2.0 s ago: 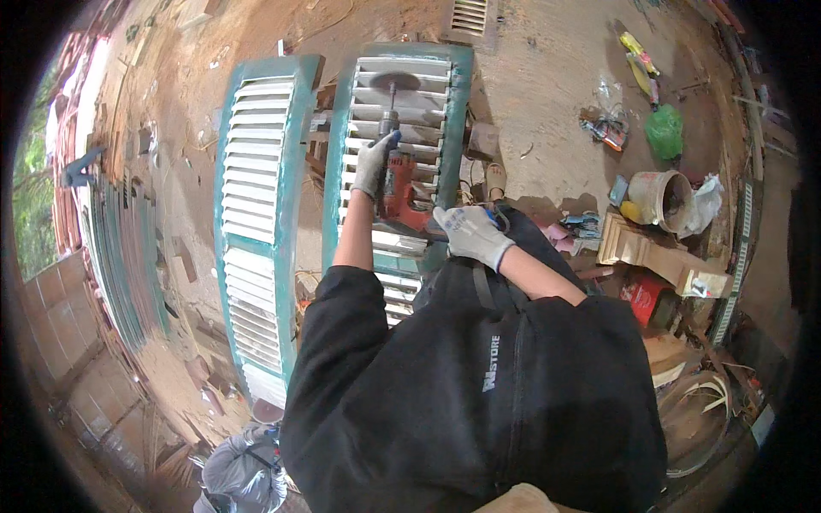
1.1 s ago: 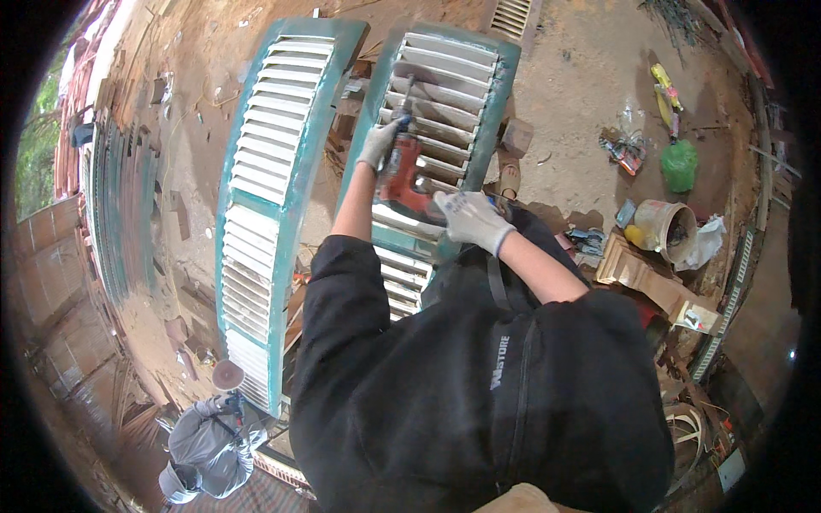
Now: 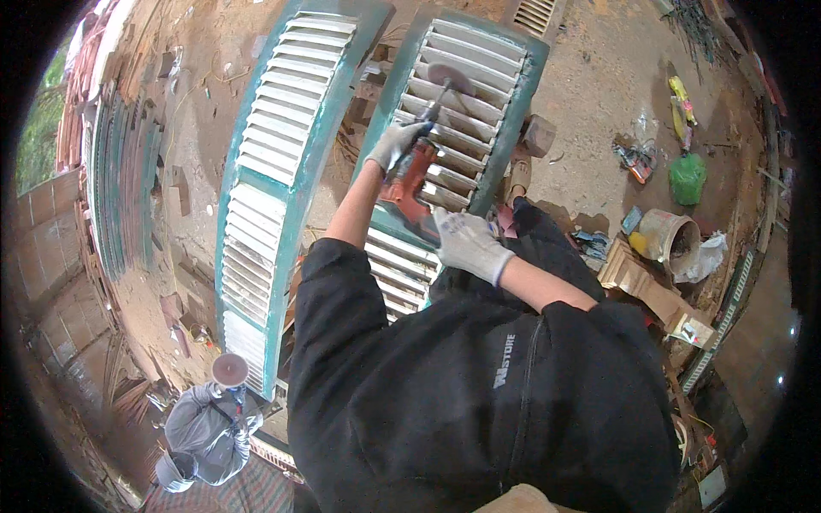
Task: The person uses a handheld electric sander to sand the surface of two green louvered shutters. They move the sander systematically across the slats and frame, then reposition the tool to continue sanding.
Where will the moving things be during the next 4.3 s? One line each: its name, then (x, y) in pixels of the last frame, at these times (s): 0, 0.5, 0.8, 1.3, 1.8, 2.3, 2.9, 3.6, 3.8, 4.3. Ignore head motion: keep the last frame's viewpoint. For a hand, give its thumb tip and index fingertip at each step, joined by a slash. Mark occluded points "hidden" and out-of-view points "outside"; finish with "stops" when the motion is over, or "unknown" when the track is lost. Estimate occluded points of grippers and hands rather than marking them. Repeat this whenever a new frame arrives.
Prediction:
red electric drill with sanding disc: (416, 164) (396, 151) (449, 178) (471, 189) (468, 185) (438, 152) (404, 155) (406, 152) (404, 146) (419, 172)
left hand: (427, 124)/(424, 132) (404, 111)/(409, 123) (457, 135)/(456, 147) (474, 151)/(467, 159) (472, 142)/(465, 151) (451, 109)/(441, 121) (418, 117)/(413, 123) (410, 111)/(403, 122) (417, 107)/(411, 115) (432, 130)/(428, 133)
right hand: (446, 243)/(446, 223) (425, 225)/(426, 209) (494, 252)/(491, 231) (509, 265)/(508, 244) (510, 255)/(506, 236) (474, 237)/(472, 208) (425, 232)/(427, 211) (445, 224)/(441, 209) (442, 220)/(440, 199) (440, 244)/(449, 215)

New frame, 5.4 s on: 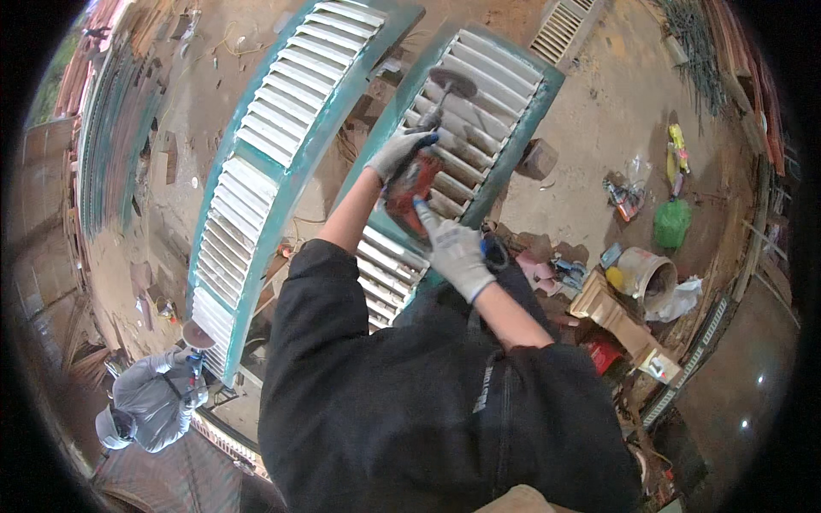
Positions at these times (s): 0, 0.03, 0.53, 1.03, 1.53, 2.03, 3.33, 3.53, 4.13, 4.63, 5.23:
red electric drill with sanding disc: (418, 173) (421, 174) (414, 184) (406, 173) (459, 207) (444, 197) (426, 173) (400, 158) (472, 200) (430, 191) (434, 206)
left hand: (436, 138)/(436, 146) (441, 139)/(439, 148) (430, 153)/(430, 162) (422, 134)/(417, 142) (467, 173)/(462, 180) (449, 156)/(444, 162) (434, 136)/(431, 140) (409, 124)/(407, 130) (480, 168)/(472, 173) (444, 155)/(441, 160) (444, 166)/(442, 175)
right hand: (437, 242)/(424, 200) (439, 244)/(427, 201) (425, 254)/(415, 214) (414, 239)/(407, 198) (473, 280)/(461, 239) (471, 264)/(452, 223) (439, 239)/(426, 201) (424, 223)/(406, 188) (471, 276)/(464, 231) (441, 257)/(432, 218) (443, 282)/(437, 240)

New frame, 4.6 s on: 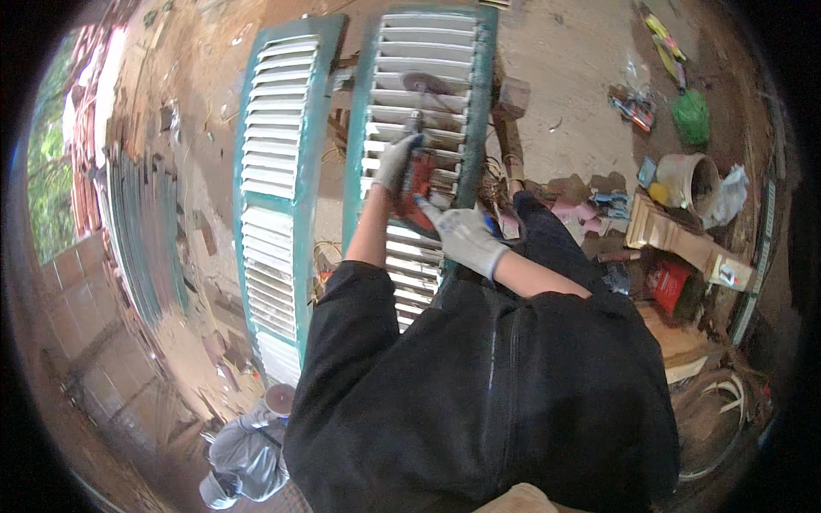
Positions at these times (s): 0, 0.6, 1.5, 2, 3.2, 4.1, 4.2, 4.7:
red electric drill with sanding disc: (417, 173) (424, 184) (395, 188) (450, 195) (403, 187) (404, 183) (435, 187) (421, 189)
left hand: (418, 135)/(422, 141) (420, 145)/(425, 154) (388, 149)/(389, 156) (440, 157)/(442, 168) (398, 146)/(401, 156) (403, 145)/(406, 150) (432, 150)/(433, 155) (421, 147)/(424, 155)
right hand: (449, 230)/(425, 196) (456, 253)/(436, 215) (420, 244)/(396, 212) (488, 256)/(456, 223) (446, 245)/(418, 211) (440, 241)/(416, 211) (464, 249)/(441, 217) (457, 249)/(431, 215)

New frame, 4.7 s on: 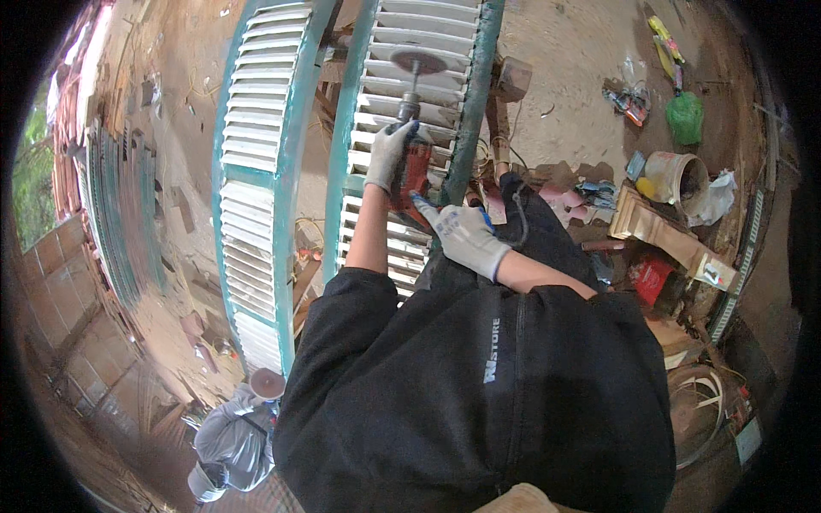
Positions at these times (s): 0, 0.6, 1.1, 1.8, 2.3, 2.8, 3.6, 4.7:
red electric drill with sanding disc: (413, 164) (382, 164) (386, 188) (387, 186) (384, 184) (421, 193) (388, 184) (362, 176)
left hand: (415, 121)/(417, 130) (384, 124)/(383, 132) (385, 147)/(384, 155) (381, 145)/(383, 148) (386, 144)/(393, 148) (424, 152)/(432, 159) (390, 149)/(392, 152) (371, 138)/(376, 142)
right hand: (450, 228)/(424, 192) (419, 222)/(394, 189) (415, 251)/(391, 213) (410, 252)/(383, 213) (425, 250)/(396, 210) (469, 265)/(445, 215) (431, 247)/(406, 207) (390, 243)/(372, 204)

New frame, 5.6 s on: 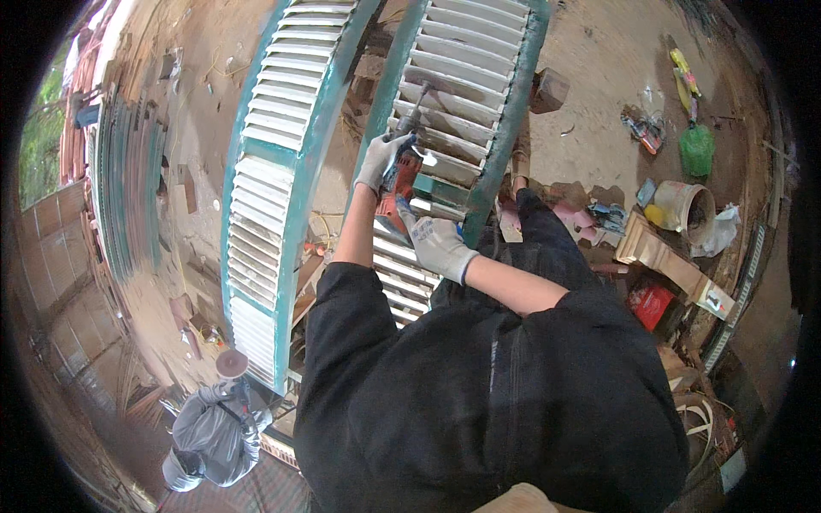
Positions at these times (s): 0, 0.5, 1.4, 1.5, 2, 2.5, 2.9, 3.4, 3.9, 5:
red electric drill with sanding disc: (404, 172) (399, 170) (418, 173) (407, 167) (400, 167) (425, 186) (399, 176) (416, 202) (387, 194) (470, 219)
left hand: (412, 135)/(408, 140) (407, 133)/(405, 138) (428, 136)/(431, 134) (411, 128)/(416, 125) (408, 125)/(416, 123) (436, 143)/(442, 145) (404, 130)/(414, 136) (422, 162)/(430, 163) (400, 154)/(406, 153) (468, 177)/(462, 184)
right hand: (425, 240)/(406, 198) (419, 239)/(405, 194) (426, 155)/(419, 149) (412, 149)/(411, 139) (402, 146)/(408, 139) (432, 159)/(432, 161) (404, 145)/(399, 148) (416, 181)/(427, 175) (387, 173)/(408, 168) (476, 191)/(462, 203)

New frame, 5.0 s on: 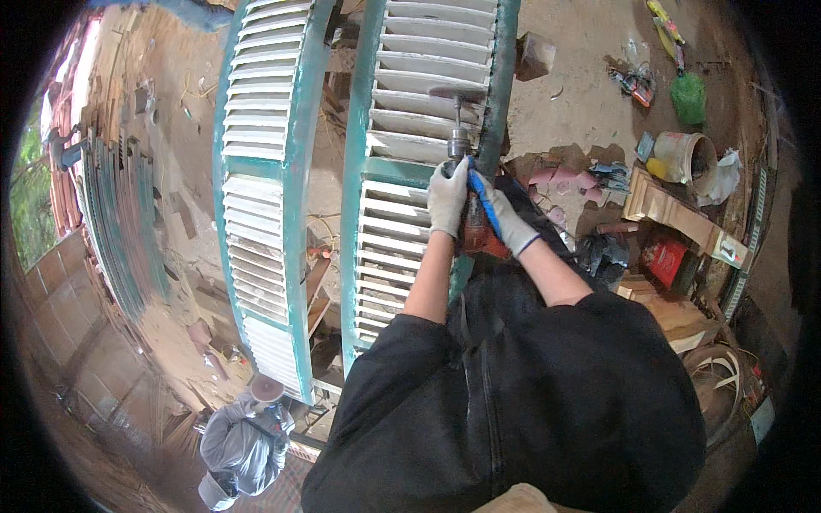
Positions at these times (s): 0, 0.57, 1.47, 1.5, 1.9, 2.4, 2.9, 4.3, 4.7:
red electric drill with sanding disc: (473, 203) (483, 204) (405, 203) (402, 204) (385, 197) (442, 213) (442, 214) (381, 213) (402, 218)
left hand: (465, 159)/(459, 167) (483, 156)/(477, 160) (408, 152)/(407, 158) (404, 150)/(401, 157) (384, 145)/(388, 152) (440, 174)/(449, 168) (437, 174)/(444, 168) (379, 168)/(389, 167) (397, 169)/(406, 171)
right hand: (475, 172)/(462, 186) (492, 176)/(478, 188) (414, 169)/(407, 188) (411, 166)/(404, 186) (391, 160)/(385, 177) (430, 205)/(434, 196) (427, 207)/(432, 203) (374, 201)/(375, 198) (394, 199)/(392, 195)

